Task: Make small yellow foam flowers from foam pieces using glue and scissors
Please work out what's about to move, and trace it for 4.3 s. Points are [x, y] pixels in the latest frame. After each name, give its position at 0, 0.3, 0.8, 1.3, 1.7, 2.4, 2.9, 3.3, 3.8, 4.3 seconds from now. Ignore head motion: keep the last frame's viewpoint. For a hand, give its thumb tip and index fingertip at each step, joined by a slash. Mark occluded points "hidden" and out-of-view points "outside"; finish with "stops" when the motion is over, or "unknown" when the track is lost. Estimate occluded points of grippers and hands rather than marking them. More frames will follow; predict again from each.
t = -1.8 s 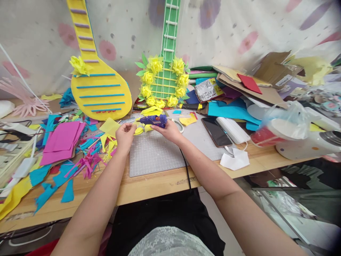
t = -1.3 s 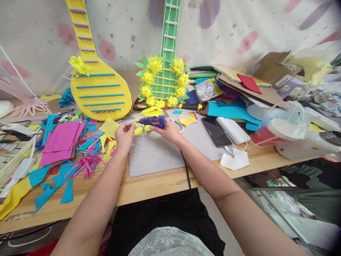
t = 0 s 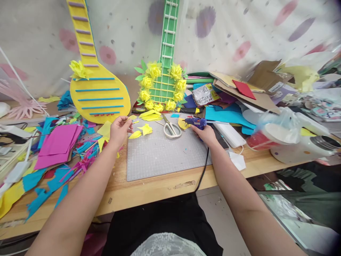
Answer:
yellow foam petal: [132, 119] [136, 121] [143, 119] [146, 118] [147, 122] [145, 125] [145, 127] stops
left hand: [133, 120]/[130, 121] [136, 117]/[135, 119] [146, 124]/[143, 119] [146, 125]/[145, 120] [145, 125]/[142, 121] [145, 125]/[141, 125] [145, 128]/[142, 123] stops
right hand: [191, 126]/[195, 131] [193, 131]/[202, 128] [168, 130]/[174, 131] [152, 120]/[153, 119] [148, 125]/[150, 122] [147, 128]/[147, 121] [150, 130]/[148, 123] stops

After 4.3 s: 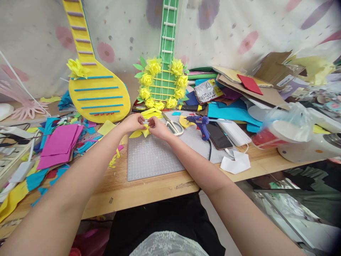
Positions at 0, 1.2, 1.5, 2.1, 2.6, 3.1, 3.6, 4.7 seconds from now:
blue hot glue gun: [202, 122] [202, 122] [202, 122] [202, 122] [202, 122] [202, 122] [201, 122] [187, 112]
yellow foam petal: hidden hidden hidden hidden hidden [132, 130] [131, 128] [142, 118]
left hand: [145, 129]/[144, 123] [149, 127]/[148, 124] [149, 123]/[143, 122] [138, 134]/[133, 132] [135, 136]/[131, 134] [132, 133]/[128, 133] [129, 131]/[128, 133] [141, 122]/[139, 124]
right hand: [150, 129]/[148, 123] [171, 128]/[169, 123] [172, 128]/[170, 122] [171, 126]/[168, 123] [173, 126]/[171, 123] [188, 133]/[189, 134] [204, 132]/[212, 135] [182, 114]/[182, 122]

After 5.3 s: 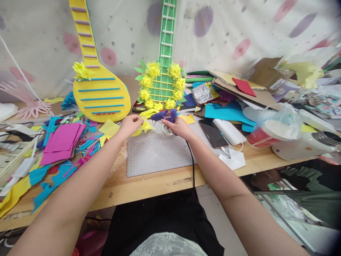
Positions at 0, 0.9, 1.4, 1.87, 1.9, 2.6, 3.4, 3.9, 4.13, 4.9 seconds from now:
blue hot glue gun: [168, 116] [164, 114] [165, 113] [167, 115] [167, 115] [197, 116] [195, 120] stops
left hand: [143, 121]/[141, 124] [142, 121]/[141, 125] [142, 121]/[141, 124] [142, 120]/[141, 123] [142, 120]/[141, 123] [143, 117]/[143, 118] [143, 120]/[146, 119] [143, 124]/[148, 122] [143, 125]/[149, 120] [150, 122]/[148, 118]
right hand: [161, 120]/[166, 127] [158, 118]/[162, 124] [159, 118]/[162, 122] [160, 119]/[164, 125] [160, 119]/[164, 125] [191, 118]/[193, 122] [175, 126]/[178, 126] [148, 126]/[146, 122] [148, 125]/[146, 121] [151, 124]/[150, 121]

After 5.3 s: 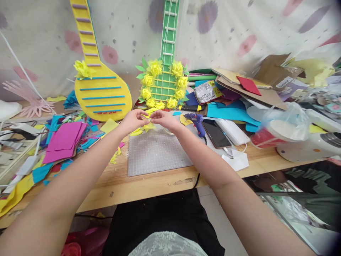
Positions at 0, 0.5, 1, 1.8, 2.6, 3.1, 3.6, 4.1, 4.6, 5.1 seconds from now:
yellow foam petal: [149, 118] [148, 123] [147, 124] [147, 125] [146, 124] [147, 124] hidden hidden hidden hidden
left hand: [150, 124]/[148, 117] [147, 121]/[140, 119] [146, 121]/[139, 120] [146, 124]/[142, 118] [145, 124]/[144, 122] unknown
right hand: [151, 121]/[151, 118] [158, 123]/[153, 121] [155, 125]/[149, 124] [152, 126]/[146, 125] [152, 127]/[146, 125] [153, 126]/[147, 123] [157, 125]/[150, 120] [165, 123]/[157, 118] [169, 121]/[163, 118] [178, 126]/[174, 126]

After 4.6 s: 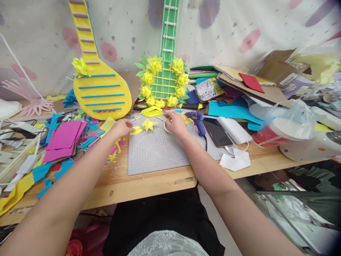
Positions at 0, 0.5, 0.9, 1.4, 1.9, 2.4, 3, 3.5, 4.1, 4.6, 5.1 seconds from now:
blue hot glue gun: [198, 119] [198, 119] [198, 119] [195, 118] [200, 114] [179, 113] [170, 115] [170, 113] [168, 115] [175, 113] [200, 116]
yellow foam petal: hidden [134, 125] [134, 126] [133, 125] [137, 120] [148, 120] [149, 121] [150, 121] [149, 122] [149, 121] [152, 116]
left hand: [136, 130]/[132, 127] [135, 127]/[131, 128] [134, 125]/[133, 127] [131, 125]/[130, 127] [137, 122]/[134, 119] [148, 122]/[145, 120] [148, 122]/[145, 119] [149, 122]/[147, 120] [147, 121]/[145, 119] [149, 121]/[147, 119] [152, 118]/[148, 117]
right hand: [169, 119]/[163, 116] [179, 125]/[175, 125] [192, 128]/[190, 130] [193, 122]/[199, 123] [192, 117]/[193, 120] [174, 118]/[177, 124] [164, 120]/[169, 125] [163, 118]/[168, 124] [161, 120]/[165, 124] [170, 117]/[174, 122] [192, 117]/[195, 124]

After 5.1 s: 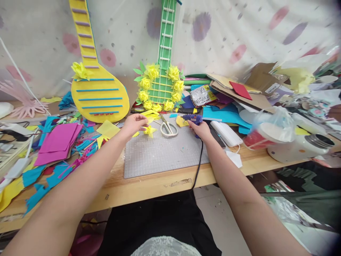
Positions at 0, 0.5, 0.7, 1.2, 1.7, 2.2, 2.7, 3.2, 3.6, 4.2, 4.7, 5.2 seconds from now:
yellow foam petal: [149, 119] [149, 118] [152, 118] [148, 120] [140, 122] [141, 122] [141, 125] stops
left hand: [150, 121]/[146, 120] [149, 119]/[146, 118] [151, 120]/[149, 119] [147, 120]/[146, 116] [135, 120]/[130, 108] [139, 123]/[136, 114] [140, 125]/[135, 118] unknown
right hand: [188, 121]/[190, 127] [188, 135]/[198, 134] [177, 132]/[185, 133] [154, 128]/[150, 124] [146, 128]/[144, 124] [148, 130]/[145, 123] [148, 130]/[145, 123] [148, 129]/[145, 123] [143, 128]/[143, 123] [144, 129]/[143, 124] [145, 129]/[143, 124] [145, 125]/[144, 123]

